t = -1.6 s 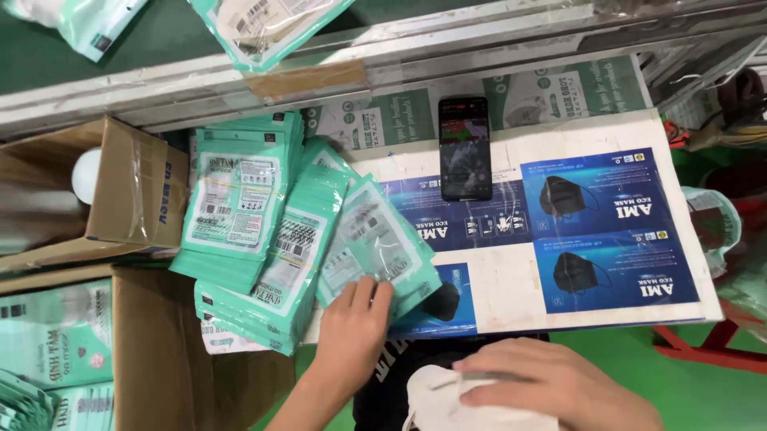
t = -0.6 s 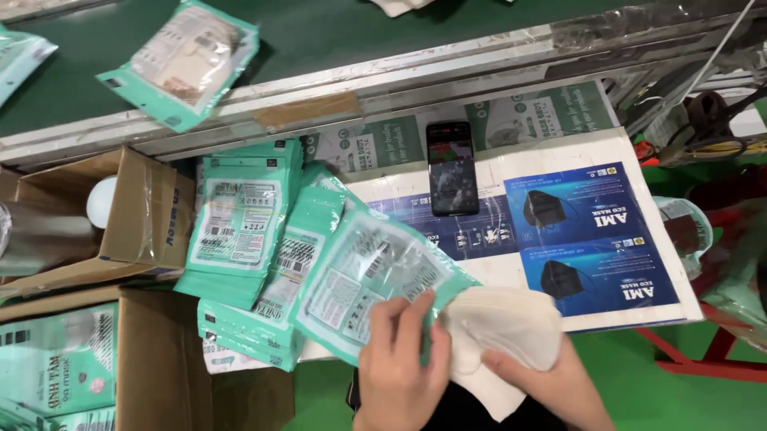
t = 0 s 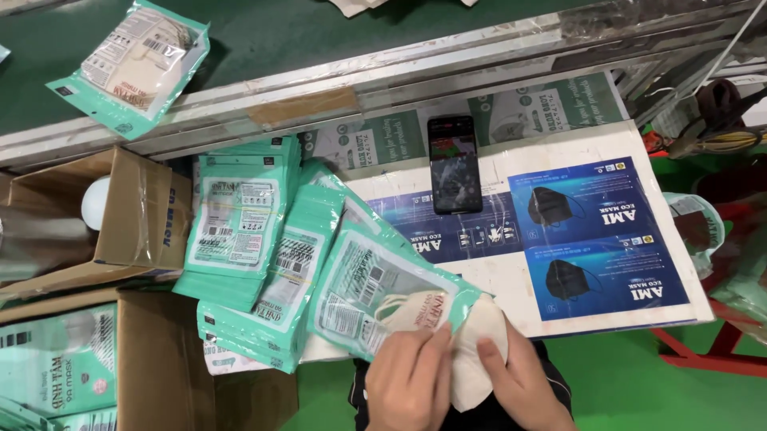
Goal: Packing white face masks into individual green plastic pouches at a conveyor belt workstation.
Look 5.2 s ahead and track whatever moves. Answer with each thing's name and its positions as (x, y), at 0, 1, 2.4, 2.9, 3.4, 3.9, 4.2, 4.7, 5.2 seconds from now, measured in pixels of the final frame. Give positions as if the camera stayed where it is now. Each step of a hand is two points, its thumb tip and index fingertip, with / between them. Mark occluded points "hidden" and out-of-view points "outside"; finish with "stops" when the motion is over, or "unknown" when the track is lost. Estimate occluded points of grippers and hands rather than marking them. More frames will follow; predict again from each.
green plastic mask pouch: (389, 299) (444, 347) (559, 313) (546, 307) (468, 295) outside (133, 47) stops
stack of white face masks: (453, 339) hidden hidden hidden hidden outside (130, 51) stops
stack of white face masks: hidden hidden outside outside outside outside outside outside (496, 60)
left hand: (448, 343)/(446, 327) (473, 355)/(479, 322) (599, 325)/(579, 319) (508, 307)/(489, 298) (349, 250)/(356, 248) (503, 234)/(498, 194) (522, 225)/(522, 208) (509, 246)/(519, 208) (455, 209)/(429, 176)
right hand: (481, 341)/(479, 310) (515, 361)/(503, 336) (647, 353)/(630, 317) (639, 342)/(642, 314) (554, 306)/(553, 268) outside (369, 16)/outside (391, 0)/outside (462, 97)/(462, 66)

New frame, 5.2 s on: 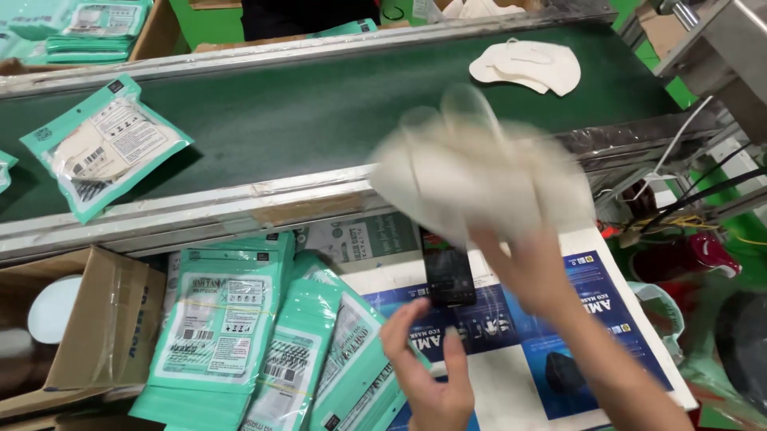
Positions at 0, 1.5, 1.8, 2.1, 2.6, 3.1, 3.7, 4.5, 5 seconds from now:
green plastic mask pouch: (360, 359) (360, 359) (360, 359) (360, 359) (360, 359) (360, 359) (361, 377) (420, 422) outside
stack of white face masks: (479, 180) (486, 390) (487, 410) (485, 414) (488, 419) (481, 384) (536, 387) outside outside
left hand: (462, 329)/(434, 296) outside outside/(470, 370) outside/(463, 372) outside/(463, 375) outside/(483, 402) (354, 418)/(348, 391) outside outside
right hand: (462, 220)/(461, 194) (522, 409)/(559, 330) outside/(517, 357) outside/(514, 372) outside/(515, 379) (509, 417)/(513, 376) (548, 419)/(557, 385) outside outside

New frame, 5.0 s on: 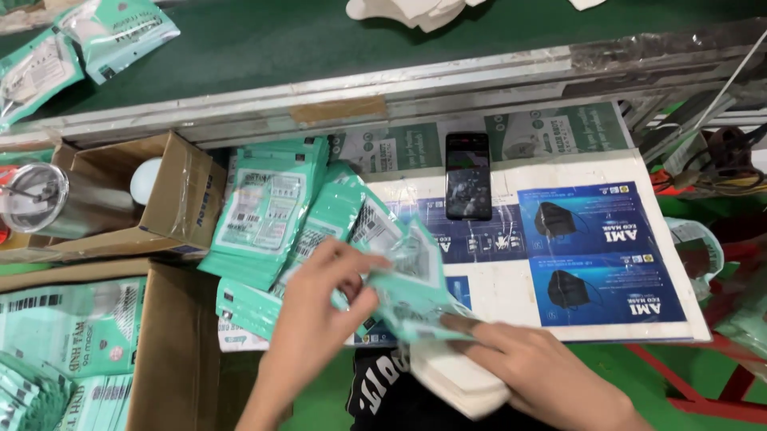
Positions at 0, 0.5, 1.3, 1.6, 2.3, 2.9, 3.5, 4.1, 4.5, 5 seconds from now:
green plastic mask pouch: (413, 285) (402, 253) (409, 278) (445, 299) (460, 349) (465, 365) (455, 359) (484, 322) (493, 296) (426, 260)
stack of white face masks: (459, 375) (531, 318) (454, 333) (442, 301) hidden hidden hidden hidden hidden hidden
left hand: (377, 295)/(388, 265) (442, 316)/(443, 281) (466, 340)/(469, 316) (492, 356)/(497, 331) (494, 362)/(497, 348) (487, 378)/(477, 374) (466, 368)/(456, 366) (502, 330)/(486, 328) (443, 291)/(429, 286) (333, 240)/(335, 239)
right hand: (488, 379)/(465, 356) (519, 338)/(532, 301) (480, 353)/(480, 301) (479, 332)/(479, 310) (521, 357)/(521, 340) (518, 368)/(517, 348) (506, 363)/(508, 339) (538, 324)/(536, 300) (537, 301)/(541, 282) (466, 291)/(488, 247)

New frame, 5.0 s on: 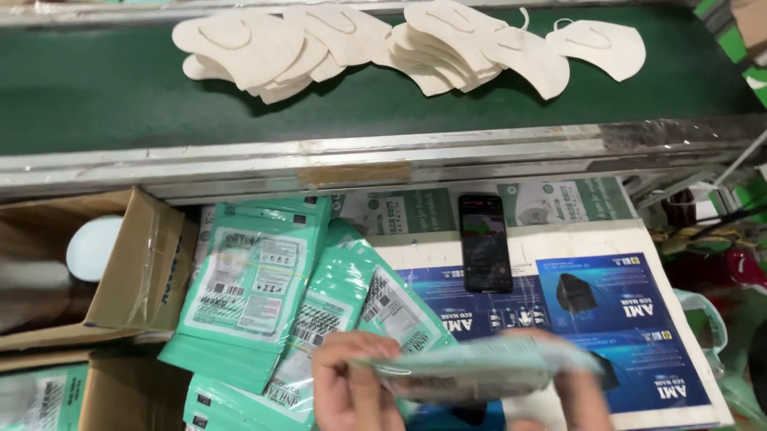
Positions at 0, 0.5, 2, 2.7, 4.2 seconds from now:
green plastic mask pouch: (473, 369) (304, 122) (191, 61) stops
stack of white face masks: hidden (313, 133) (179, 60) stops
green plastic mask pouch: (395, 317) (395, 317) (395, 317) (395, 317) (403, 342)
stack of white face masks: (453, 50) (453, 50) (498, 322) (524, 371) (576, 375)
left hand: (371, 358)/(371, 353) (406, 299)/(401, 282) (541, 368)/(527, 326) outside/(544, 393) (441, 418)/(440, 395)
right hand: (514, 399)/(535, 346) (386, 165)/(391, 124) (579, 408)/(604, 338) (596, 408)/(636, 361) (589, 411)/(594, 374)

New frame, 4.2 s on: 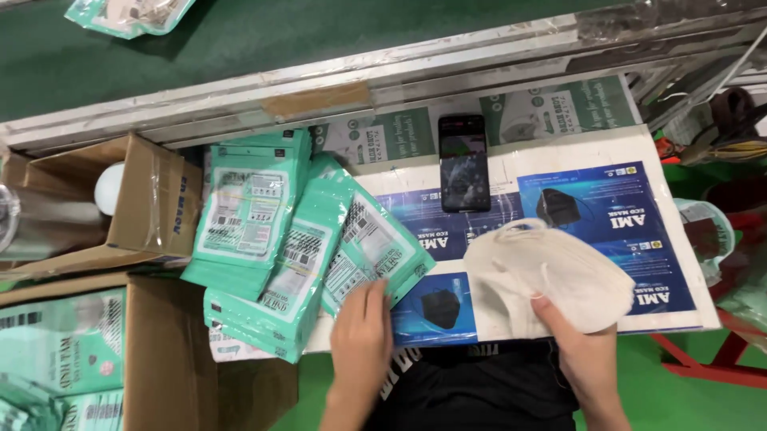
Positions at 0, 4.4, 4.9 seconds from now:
green plastic mask pouch: (374, 249) hidden (551, 311)

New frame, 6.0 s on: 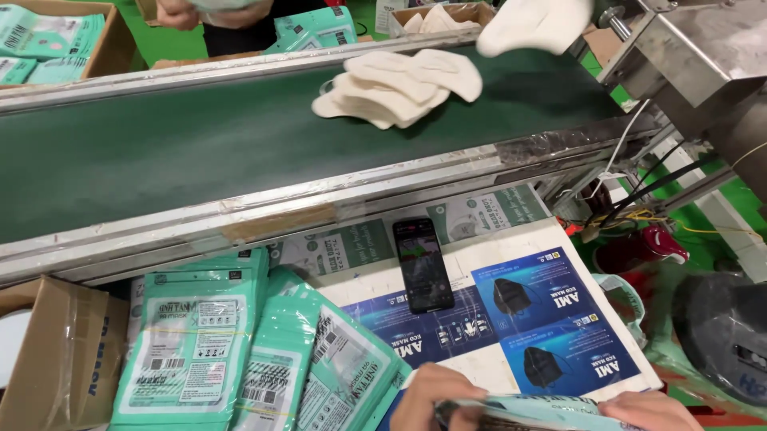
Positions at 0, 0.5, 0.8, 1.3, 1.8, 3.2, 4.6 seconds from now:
green plastic mask pouch: (539, 413) (436, 312) (223, 117) (200, 124) stops
stack of white face masks: hidden (433, 317) (227, 127) (200, 127) stops
green plastic mask pouch: (350, 371) (350, 371) (350, 371) (350, 371) (350, 371) (350, 371) (395, 402)
stack of white face masks: (383, 90) (383, 90) (383, 90) (340, 108) (435, 350) (464, 421) outside
left hand: (490, 408)/(490, 398) (341, 352)/(323, 333) (462, 345)/(443, 313) (409, 341)/(398, 314) (466, 394)/(452, 356) outside/(455, 389) outside
right hand: (622, 425)/(609, 405) (492, 324)/(499, 272) (312, 133)/(323, 66) (357, 144)/(355, 103) outside/(473, 374) (489, 430)/(484, 384) outside

